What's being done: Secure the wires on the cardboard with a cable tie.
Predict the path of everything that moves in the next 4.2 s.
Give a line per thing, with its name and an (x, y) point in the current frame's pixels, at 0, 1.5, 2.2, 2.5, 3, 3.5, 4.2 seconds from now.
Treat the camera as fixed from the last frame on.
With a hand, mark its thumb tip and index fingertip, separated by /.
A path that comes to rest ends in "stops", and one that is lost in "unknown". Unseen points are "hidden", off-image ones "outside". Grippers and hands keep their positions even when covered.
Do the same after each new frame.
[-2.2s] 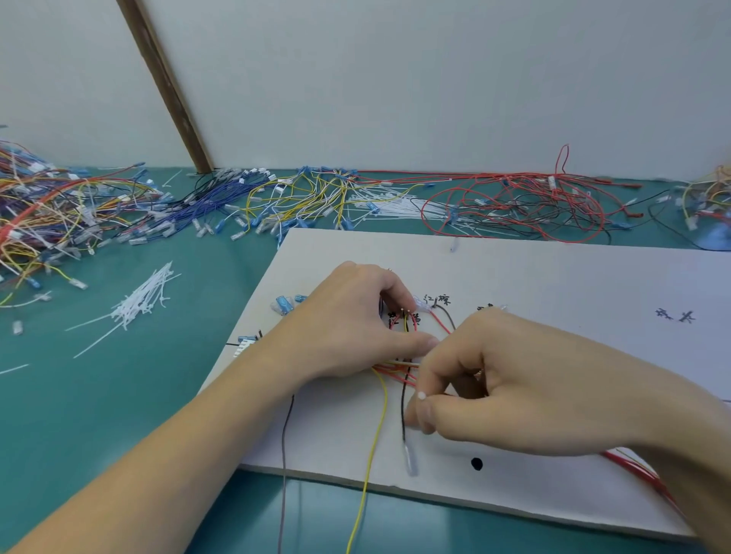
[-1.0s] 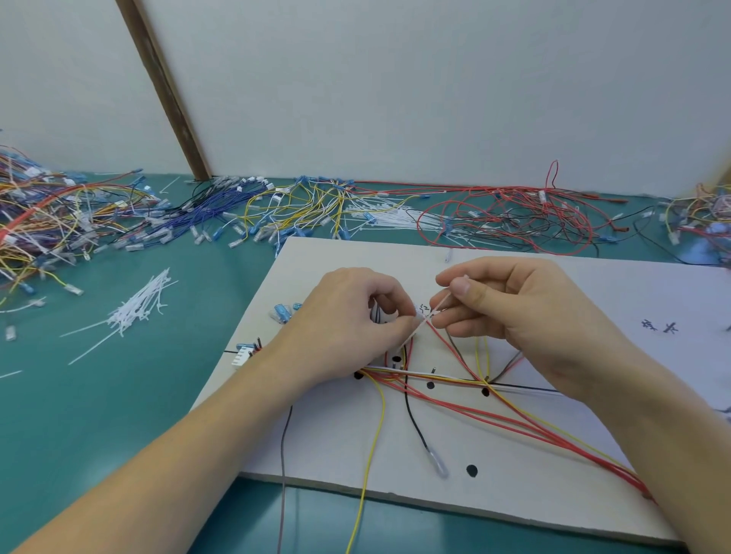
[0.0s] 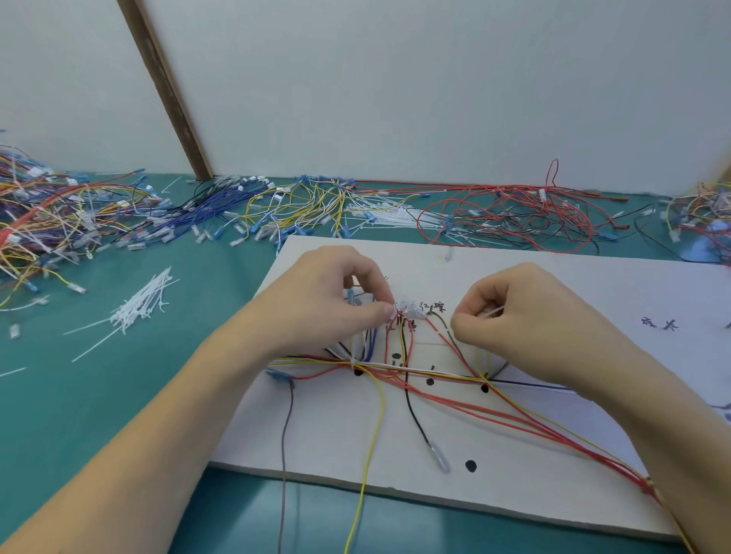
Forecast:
white cable tie: (489, 313) hidden hidden (435, 311) (415, 295) (398, 312) hidden
left hand: (393, 306)/(391, 310) (386, 332)/(363, 342) (383, 334)/(372, 347) (383, 332)/(374, 346) (384, 332)/(378, 341) (383, 347)/(386, 345) (381, 336)/(378, 343)
right hand: (455, 323)/(459, 334) (420, 339)/(421, 353) (407, 332)/(393, 306) (409, 326)/(396, 291) (410, 304)/(405, 297) (406, 307)/(399, 305) (439, 327)/(408, 328)

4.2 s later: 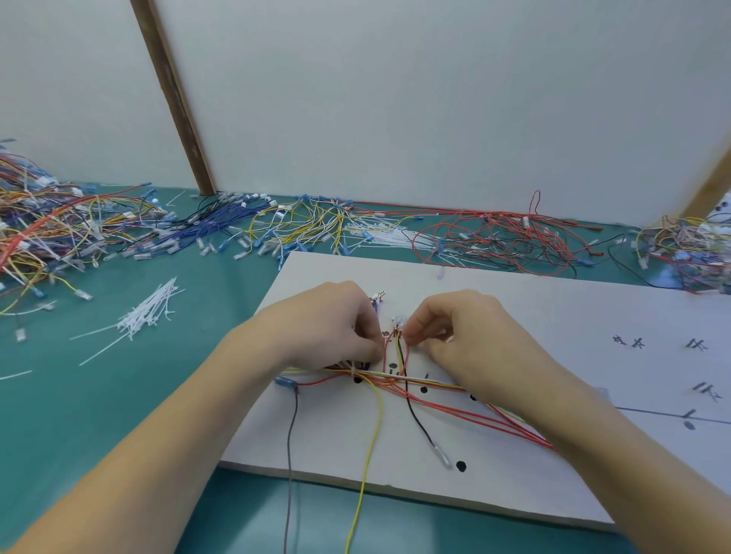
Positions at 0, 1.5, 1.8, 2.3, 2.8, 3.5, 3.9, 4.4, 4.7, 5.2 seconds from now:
white cable tie: hidden hidden (387, 328) (407, 346) hidden hidden hidden (410, 354) (411, 344) (401, 343)
left hand: (379, 347)/(375, 354) (383, 329)/(383, 329) (384, 332)/(394, 327) (398, 350)/(402, 340) (378, 345)/(378, 343) (386, 348)/(398, 342) (388, 345)/(402, 338) (392, 345)/(404, 340) (390, 345)/(403, 339) (395, 347)/(392, 333)
right hand: (432, 340)/(404, 340) (419, 348)/(385, 327) (417, 350)/(387, 336) (416, 358)/(400, 324) (415, 358)/(399, 339) (410, 353)/(395, 335) (411, 352)/(392, 333) (425, 363)/(409, 332) (412, 351)/(404, 343) (406, 344)/(407, 339)

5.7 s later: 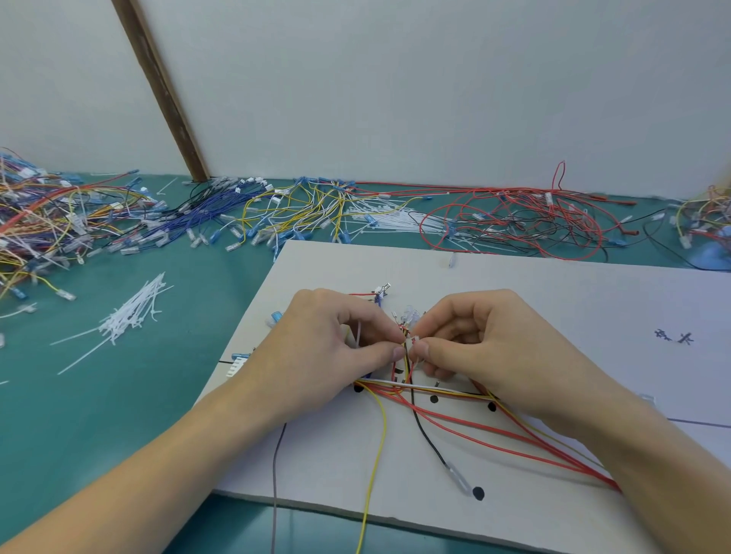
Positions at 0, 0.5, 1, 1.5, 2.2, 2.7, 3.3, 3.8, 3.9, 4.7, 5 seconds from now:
left hand: (396, 347)/(403, 345) (396, 348)/(401, 347) (395, 349)/(400, 346) (398, 349)/(403, 346) (404, 348)/(406, 344) (406, 351)/(407, 351) (405, 356)/(404, 361) (413, 353)/(415, 359) (412, 353)/(419, 358) (422, 353)/(401, 352) (411, 348)/(405, 355)
right hand: (415, 344)/(413, 339) (413, 345)/(413, 341) (413, 345)/(415, 340) (412, 347)/(411, 342) (411, 343)/(418, 350) (420, 344)/(423, 354) (421, 324)/(420, 343) (423, 320)/(423, 349) (425, 321)/(424, 351) (425, 315)/(426, 347) (429, 311)/(429, 343)

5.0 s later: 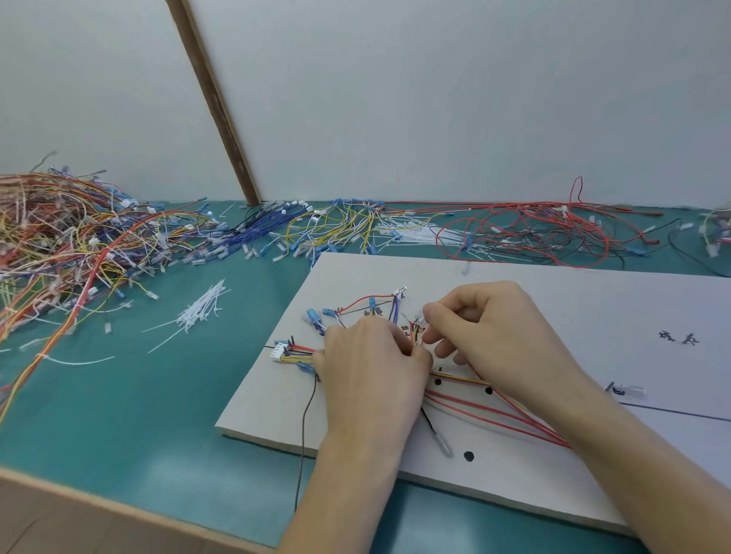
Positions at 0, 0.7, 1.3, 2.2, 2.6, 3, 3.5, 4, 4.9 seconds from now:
white cable tie: (424, 329) (428, 331) (429, 329) (415, 351) (415, 351) (420, 331) (427, 334) (416, 352) (416, 352)
left hand: (418, 338)/(414, 345) (424, 338)/(414, 350) (423, 337)/(411, 349) (393, 329)/(393, 335) (344, 286)/(346, 290) (320, 267)/(321, 271) (328, 270)/(328, 274) (319, 264)/(320, 268) (317, 263)/(316, 267)
right hand: (431, 305)/(431, 332) (442, 313)/(436, 324) (444, 313)/(438, 324) (472, 293)/(470, 304) (468, 307)/(464, 318) (418, 346)/(400, 337) (419, 352)/(403, 355) (377, 240)/(384, 259) (407, 187)/(403, 191)

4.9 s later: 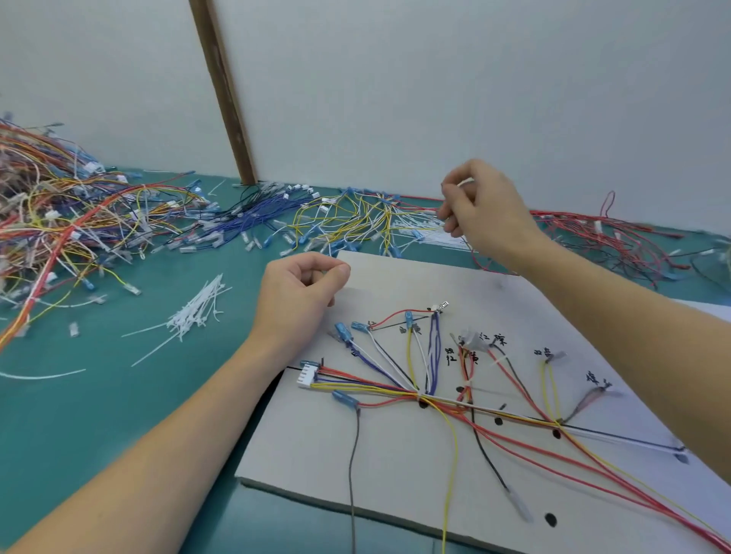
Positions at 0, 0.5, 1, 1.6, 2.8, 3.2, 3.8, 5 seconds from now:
white cable tie: (464, 184) (559, 251) (576, 320) (563, 339) (558, 362) (578, 552) outside outside
yellow and gray wire pair: (452, 474) (452, 474) (452, 474) (448, 428) (467, 512) (487, 522) (496, 536) (584, 544)
left hand: (345, 266)/(345, 272) (349, 269)/(350, 274) (410, 272)/(410, 272) outside/(532, 526) outside unknown
right hand: (452, 187)/(446, 191) (562, 230)/(551, 230) (571, 300)/(564, 313) (559, 314)/(547, 329) (553, 342)/(536, 362) outside outside outside

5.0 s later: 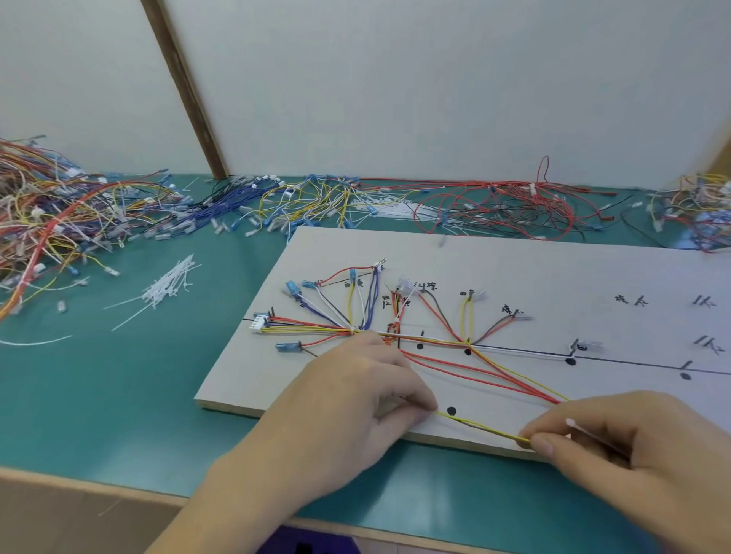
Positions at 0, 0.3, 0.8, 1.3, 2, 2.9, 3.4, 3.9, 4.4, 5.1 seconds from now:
white cable tie: (596, 439) (591, 425) (585, 416) (594, 402) (567, 287) (477, 350) (469, 364) (461, 393) (454, 406) (453, 361)
yellow and gray wire pair: (474, 425) (478, 424) (485, 420) (489, 401) (508, 423) (501, 419) (504, 417) (504, 404) (512, 432) (512, 455)
left hand: (431, 408)/(436, 408) (440, 409)/(442, 411) (447, 403)/(448, 396) (456, 380)/(453, 387) (449, 386)/(444, 393) (450, 382)/(446, 392) (451, 381)/(446, 389) (448, 375)/(443, 379) (446, 389)/(448, 386) (451, 371)/(440, 350)
right hand: (540, 457)/(513, 442) (538, 444)/(512, 434) (543, 424)/(521, 417) (545, 412)/(525, 410) (541, 270)/(497, 305) (484, 333)/(461, 330) (463, 343)/(463, 355) (443, 323)/(453, 347) (462, 397)/(449, 384) (457, 355)/(442, 373)

